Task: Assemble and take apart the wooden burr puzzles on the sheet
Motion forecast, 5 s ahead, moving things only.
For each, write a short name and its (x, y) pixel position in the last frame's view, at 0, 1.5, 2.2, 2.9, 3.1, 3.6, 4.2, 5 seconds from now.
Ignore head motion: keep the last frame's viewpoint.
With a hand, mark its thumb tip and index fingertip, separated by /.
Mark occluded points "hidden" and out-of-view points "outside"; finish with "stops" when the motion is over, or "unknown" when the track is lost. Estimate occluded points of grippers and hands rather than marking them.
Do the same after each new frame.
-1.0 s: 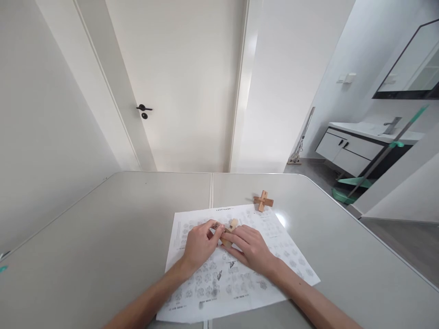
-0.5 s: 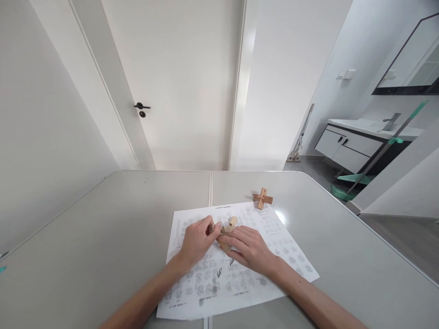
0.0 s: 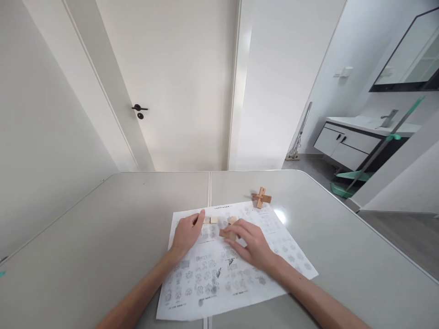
dark notched wooden slat: (261, 197) (261, 197) (261, 197) (263, 195) (261, 196) (254, 195) (230, 216) (223, 232)
dark notched wooden slat: (261, 197) (261, 197) (261, 197) (262, 193) (259, 193) (253, 195) (228, 215) (223, 227)
dark notched wooden slat: (263, 198) (263, 198) (263, 198) (264, 196) (262, 196) (256, 195) (231, 215) (222, 229)
light notched wooden block: (210, 220) (213, 233) (180, 210) stops
light notched wooden block: (227, 234) (218, 232) (184, 208) stops
light notched wooden block: (232, 220) (224, 231) (189, 206) (192, 200) stops
left hand: (204, 212)/(196, 231) (225, 244)/(223, 220) (190, 210)/(182, 201) (203, 226)/(194, 225) (207, 238)/(192, 238) (207, 233)/(191, 235) (217, 231)/(212, 230) (220, 242)/(218, 218)
right hand: (230, 236)/(227, 235) (233, 232)/(223, 224) (244, 216)/(241, 217) (261, 197)/(271, 192) (263, 198)/(267, 194) (262, 197)/(261, 201) (244, 210)/(237, 213) (230, 231)/(227, 232)

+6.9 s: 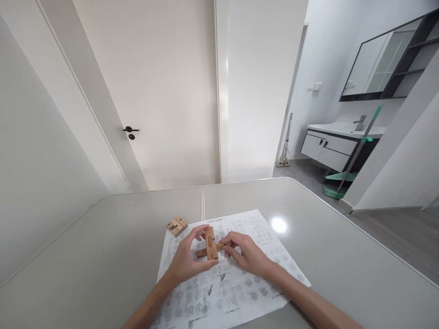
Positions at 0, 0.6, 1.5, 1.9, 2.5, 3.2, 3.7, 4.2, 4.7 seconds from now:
dark notched wooden slat: (211, 244) (195, 237) (189, 241) (187, 238) (186, 235) stops
dark notched wooden slat: hidden (222, 230) (221, 231) (219, 234) (214, 243) (208, 253) (190, 236) (206, 246) (207, 247)
dark notched wooden slat: (209, 250) (220, 230) (219, 232) (217, 235) (211, 248) (214, 251) (219, 235) (215, 257) (211, 262)
left hand: (215, 260)/(210, 228) (200, 245)/(194, 225) (189, 247)/(197, 230) (193, 238)/(198, 227) (220, 253)/(215, 234) (202, 241)/(214, 236) (191, 227)/(195, 221) (203, 239)/(210, 229) (217, 277)/(217, 237)
right hand: (225, 245)/(222, 249) (233, 231)/(231, 232) (231, 232)/(229, 233) (229, 234)/(228, 236) (222, 247)/(220, 246) (224, 248)/(221, 248) (230, 232)/(230, 237) (224, 243)/(222, 242) (222, 255)/(215, 250)

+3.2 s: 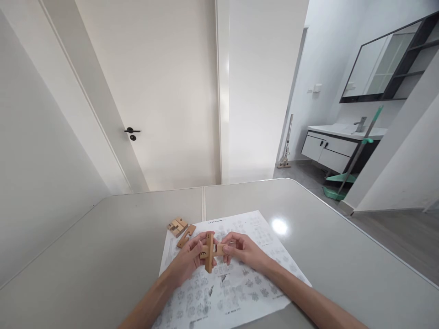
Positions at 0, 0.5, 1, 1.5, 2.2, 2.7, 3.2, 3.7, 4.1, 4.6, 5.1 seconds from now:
dark notched wooden slat: (209, 253) (191, 236) (206, 247) (207, 248) (197, 236) (188, 240) stops
dark notched wooden slat: (215, 251) (220, 235) (216, 258) (212, 263) (201, 241) (194, 244) stops
left hand: (203, 241)/(215, 236) (192, 227)/(196, 221) (204, 239)/(210, 230) (218, 277)/(218, 237) (201, 245)/(207, 235) (185, 225)/(181, 219) (183, 227)/(172, 218) (184, 227)/(173, 218) (184, 226)/(175, 219) stops
right hand: (225, 248)/(222, 249) (231, 233)/(231, 238) (225, 244)/(222, 243) (223, 256)/(216, 251) (223, 248)/(219, 247) (225, 243)/(223, 245) stops

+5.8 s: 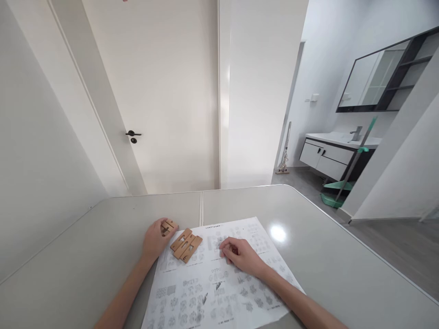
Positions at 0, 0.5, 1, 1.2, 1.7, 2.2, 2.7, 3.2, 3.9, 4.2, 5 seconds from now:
light notched wooden block: (165, 228) (166, 229) (167, 229) (175, 230) (212, 266) (213, 260) (211, 255) (211, 262) (212, 259) stops
light notched wooden block: (169, 227) (169, 227) (170, 226) (178, 227) (219, 263) (219, 257) (224, 241) (229, 241) (234, 247) stops
light notched wooden block: (173, 225) (173, 225) (174, 223) (183, 224) (225, 256) (226, 251) (231, 238) (236, 240) (232, 234) stops
left hand: (176, 227)/(168, 220) (175, 229)/(168, 220) (176, 228)/(169, 218) (186, 232)/(180, 219) (223, 267)/(227, 247) (223, 264)/(227, 244) (222, 269)/(218, 239) (225, 282)/(224, 246) (216, 274)/(214, 251) (217, 274)/(213, 252) (219, 274)/(216, 248)
right hand: (224, 250)/(221, 253) (223, 250)/(221, 254) (221, 250)/(220, 254) (222, 245)/(221, 250) (216, 257)/(214, 260) (216, 254)/(216, 255) (222, 242)/(225, 247) (230, 241)/(241, 248) (235, 231)/(241, 238) (239, 227)/(241, 235) (232, 238)/(236, 244)

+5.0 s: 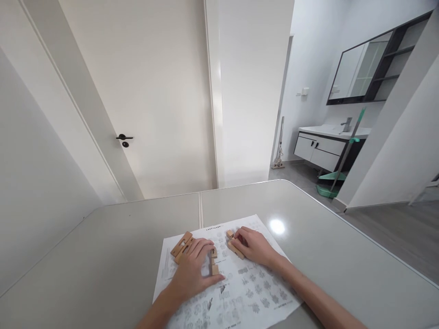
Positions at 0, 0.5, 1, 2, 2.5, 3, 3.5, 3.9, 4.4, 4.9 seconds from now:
light notched wooden block: (214, 261) (215, 260) (216, 259) (222, 262) (217, 257) (222, 249) (219, 250) (214, 252) (217, 255) (220, 266)
light notched wooden block: (236, 249) (237, 249) (237, 249) (224, 253) (225, 241) (235, 229) (226, 242) (221, 246) (224, 247) (218, 258)
left hand: (223, 278)/(218, 251) (222, 275)/(217, 248) (220, 272)/(217, 246) (230, 276)/(223, 246) (218, 248)/(220, 270) (219, 257)/(225, 254) (217, 256)/(222, 251) (208, 245)/(212, 251) (210, 247)/(216, 251) (214, 249)/(227, 259)
right hand: (234, 239)/(238, 245) (237, 236)/(238, 240) (233, 251)/(237, 249) (229, 265)/(224, 267) (226, 257)/(220, 254) (236, 230)/(234, 236) (229, 242)/(231, 256) (228, 243)/(226, 260) (232, 248)/(225, 244) (228, 254)/(219, 251)

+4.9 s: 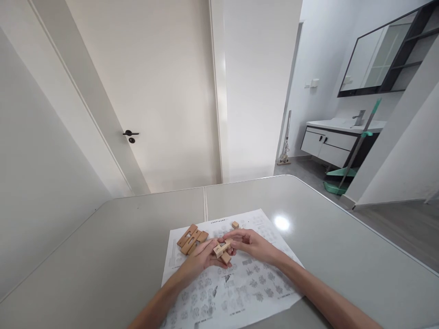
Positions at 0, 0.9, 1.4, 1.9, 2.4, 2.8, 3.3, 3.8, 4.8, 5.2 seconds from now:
light notched wooden block: (222, 248) (219, 250) (221, 249) (222, 251) (221, 252) (222, 249) (222, 243) (226, 234) (228, 234) (230, 230)
light notched wooden block: (236, 226) (236, 226) (236, 226) (236, 226) (236, 226) (236, 226) (236, 226) (235, 233) (234, 246) (237, 245)
left hand: (218, 239)/(230, 249) (216, 238)/(227, 239) (217, 241)/(228, 238) (216, 242)/(226, 245) (216, 247)/(225, 245) (216, 242)/(225, 239) (226, 255)/(224, 234) (232, 276)/(226, 251) (224, 256)/(225, 246) (223, 255)/(232, 243)
right hand: (231, 243)/(222, 241) (226, 254)/(224, 247) (227, 250)/(228, 248) (228, 253)/(228, 248) (226, 255)/(228, 250) (227, 252)/(228, 250) (229, 246)/(229, 243) (234, 236)/(229, 231) (234, 229)/(235, 232) (236, 225)/(236, 231)

